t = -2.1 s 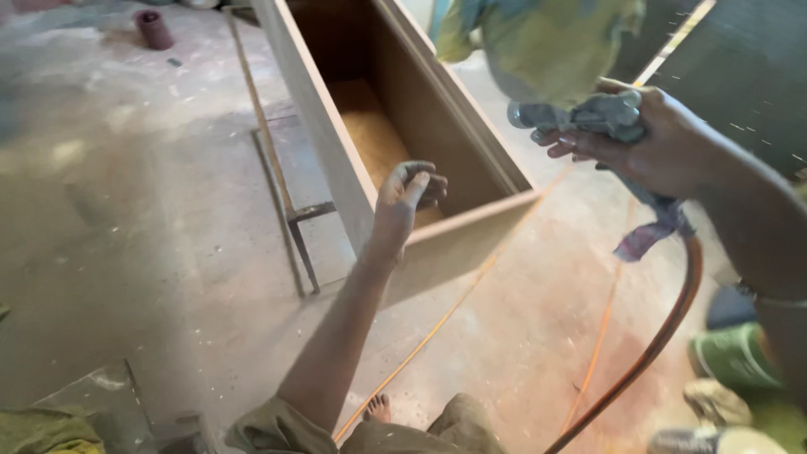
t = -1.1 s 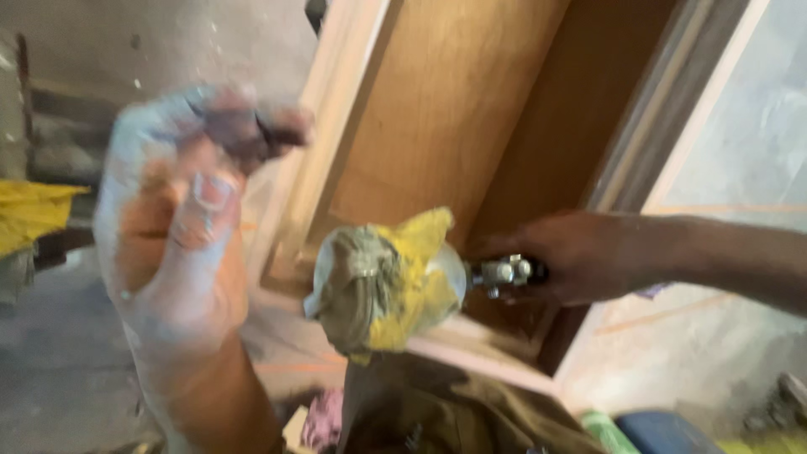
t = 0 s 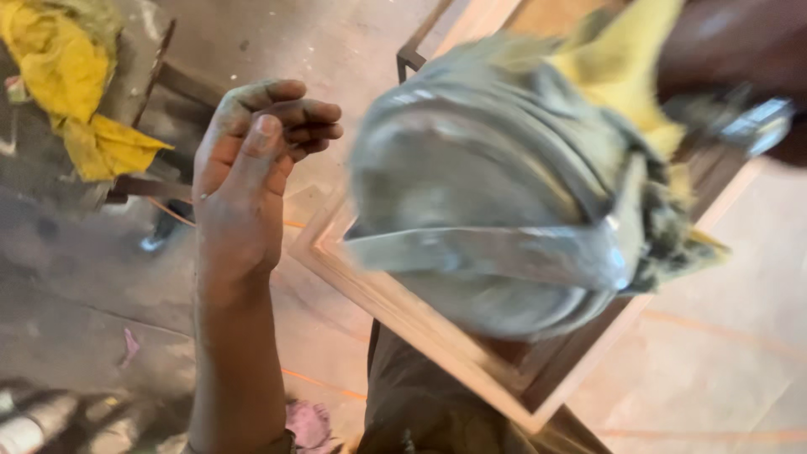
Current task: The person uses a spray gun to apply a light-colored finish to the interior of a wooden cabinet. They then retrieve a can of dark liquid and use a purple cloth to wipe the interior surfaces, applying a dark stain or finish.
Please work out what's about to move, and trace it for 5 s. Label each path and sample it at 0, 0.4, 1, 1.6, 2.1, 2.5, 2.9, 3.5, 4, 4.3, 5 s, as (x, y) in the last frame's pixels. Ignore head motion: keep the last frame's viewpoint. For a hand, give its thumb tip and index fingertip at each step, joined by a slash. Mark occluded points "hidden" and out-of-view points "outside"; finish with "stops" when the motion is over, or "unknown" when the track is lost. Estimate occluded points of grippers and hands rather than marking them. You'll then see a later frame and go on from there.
spray gun with yellow rag-wrapped cup and orange hose: (555, 177) outside (509, 153) (470, 104) (524, 155) (556, 161) (678, 80) (676, 36) (611, 19) (631, 25) (666, 11)
left hand: (267, 114)/(291, 92) (356, 109)/(374, 79) (435, 161)/(443, 110) (518, 94)/(499, 98) (574, 96)/(550, 99) (618, 70)/(591, 82) (670, 55)/(651, 54) (614, 96)/(603, 91) (583, 117)/(569, 112) (574, 129)/(562, 123) (583, 150)/(558, 147)
right hand: (585, 193)/(532, 140) outside (557, 133)/(513, 136) (507, 126)/(497, 122) (537, 170)/(516, 175) (600, 135)/(568, 151) (748, 56)/(718, 68) (729, 12)/(711, 15) outside outside outside/(686, 7)

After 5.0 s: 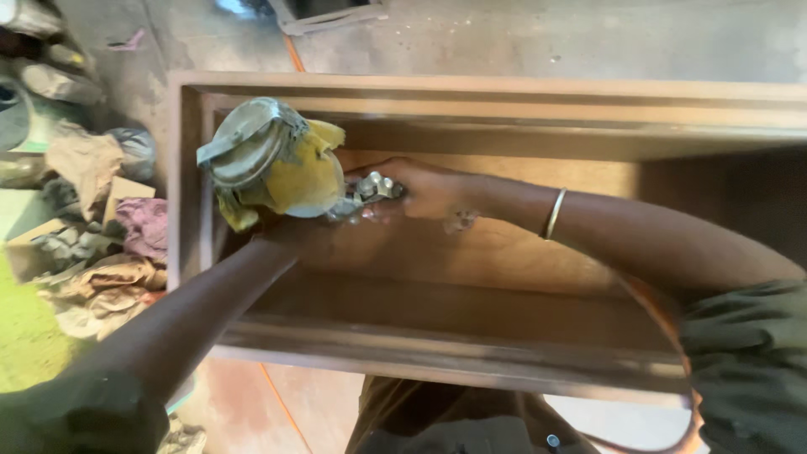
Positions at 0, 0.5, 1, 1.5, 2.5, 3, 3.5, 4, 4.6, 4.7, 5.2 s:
spray gun with yellow rag-wrapped cup and orange hose: (303, 174) (464, 215) (484, 234) (565, 227) hidden hidden (590, 78) (546, 83) (514, 94) (526, 84) (612, 139)
left hand: (333, 249)/(334, 234) (336, 247)/(355, 229) (366, 257)/(380, 245) (405, 249)/(416, 236) (463, 191)/(469, 198) (597, 132)/(601, 129) (535, 208)/(528, 200) (494, 195)/(487, 181) (476, 189)/(466, 172) (488, 187)/(477, 168) (535, 195)/(532, 174)
right hand: (367, 217)/(340, 191) (505, 270)/(502, 239) (495, 306)/(506, 276) (528, 304)/(550, 281) (686, 289)/(679, 247) outside/(771, 101) (637, 112)/(621, 80) (576, 132)/(555, 100) (544, 141)/(530, 135) (544, 135)/(534, 133) (657, 172)/(639, 163)

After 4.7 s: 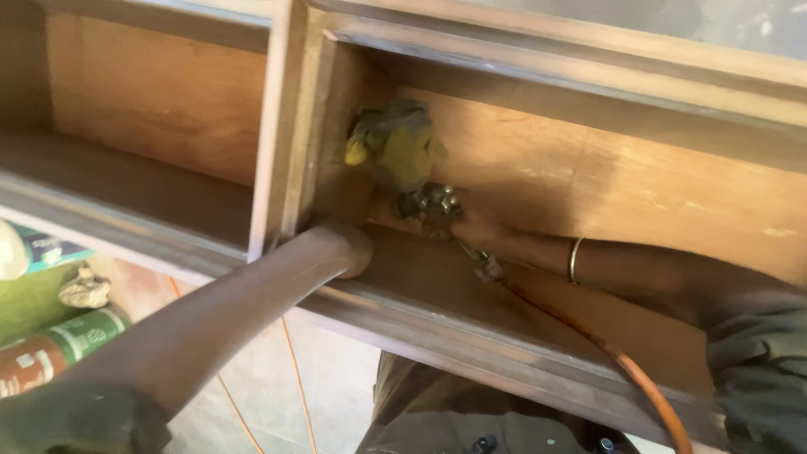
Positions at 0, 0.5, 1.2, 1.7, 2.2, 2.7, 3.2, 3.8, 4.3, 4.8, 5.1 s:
spray gun with yellow rag-wrapped cup and orange hose: (410, 166) (491, 233) (630, 268) (611, 243) (500, 145) (428, 163) (667, 192) (736, 175) (708, 12) outside (728, 67)
left hand: (370, 265)/(371, 241) (416, 279)/(429, 254) (485, 309)/(489, 293) (485, 314)/(489, 294) (458, 269)/(459, 246) (415, 205)/(425, 193) (511, 253)/(530, 242) (556, 260)/(576, 245) (564, 189)/(570, 168) (567, 165)/(556, 166) (575, 170)/(562, 175)
right hand: (423, 220)/(421, 215) (533, 276)/(519, 262) (678, 315)/(672, 305) (704, 309)/(706, 310) (547, 202)/(533, 161) (498, 217)/(475, 187) (726, 249)/(723, 259) outside (757, 90)/(744, 29) (771, 4)/outside outside/(767, 86)

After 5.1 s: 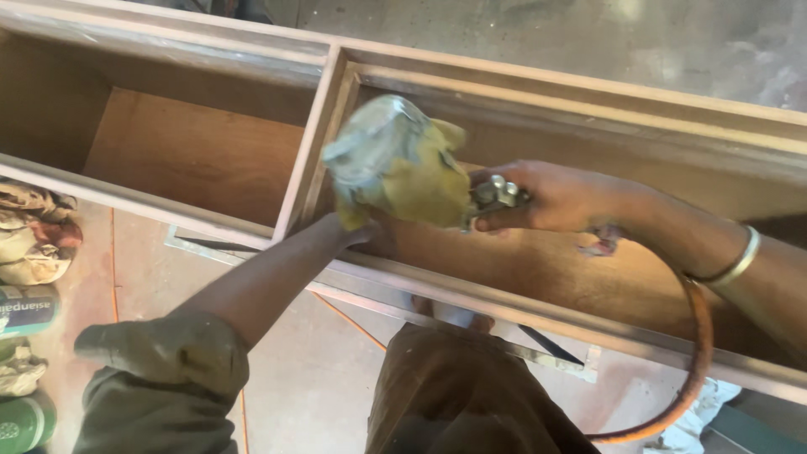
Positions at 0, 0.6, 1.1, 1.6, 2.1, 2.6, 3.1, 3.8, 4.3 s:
spray gun with yellow rag-wrapped cup and orange hose: (422, 179) (398, 211) (205, 182) (72, 99) (20, 88) outside outside outside outside
left hand: (396, 237)/(395, 239) (381, 263)/(400, 249) (188, 244)/(193, 212) (37, 211)/(12, 171) outside outside outside outside outside
right hand: (481, 224)/(463, 196) (367, 310)/(361, 263) (118, 294)/(131, 270) outside outside outside outside outside outside

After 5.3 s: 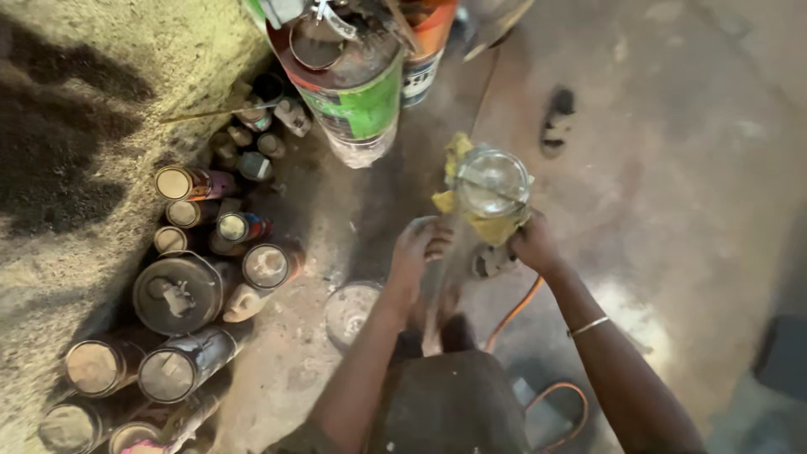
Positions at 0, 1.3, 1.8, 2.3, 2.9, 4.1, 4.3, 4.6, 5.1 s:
spray gun with yellow rag-wrapped cup and orange hose: (492, 199) (426, 208) (428, 123) (428, 123) hidden hidden hidden hidden hidden
open brown can of dark stain: outside outside outside outside outside (618, 443) (600, 453) outside outside
left hand: (429, 226)/(438, 220) (455, 314)/(463, 307) (472, 224)/(479, 221) (534, 105)/(548, 121) (633, 259)/(630, 270) (604, 414)/(626, 402) (593, 435)/(597, 416) outside/(556, 450) outside
right hand: (510, 228)/(504, 219) (463, 249)/(476, 217) (493, 252)/(492, 242) (609, 101)/(586, 86) (659, 280)/(652, 271) (586, 415)/(580, 417) (547, 419)/(542, 418) outside outside

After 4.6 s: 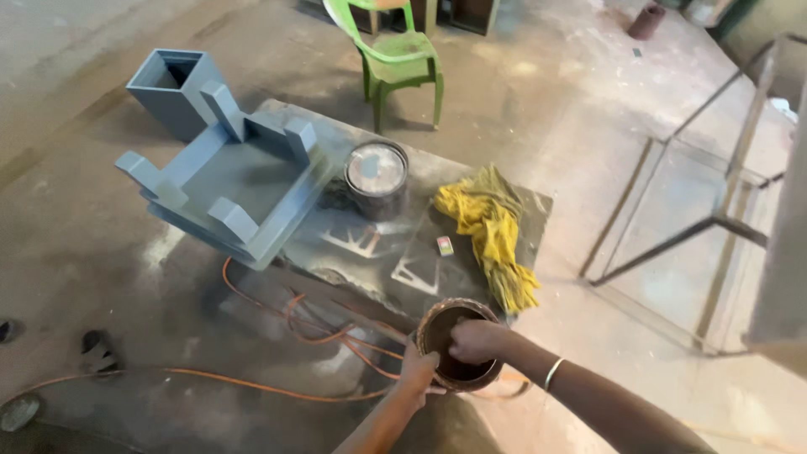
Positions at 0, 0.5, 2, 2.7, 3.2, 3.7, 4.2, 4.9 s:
open brown can of dark stain: (459, 344) outside outside outside outside outside outside outside
left hand: (436, 356)/(422, 328) outside/(501, 429) outside outside outside outside outside (798, 147)/(755, 154)
right hand: (456, 352)/(463, 350) outside outside outside outside outside outside (797, 152)/(778, 151)

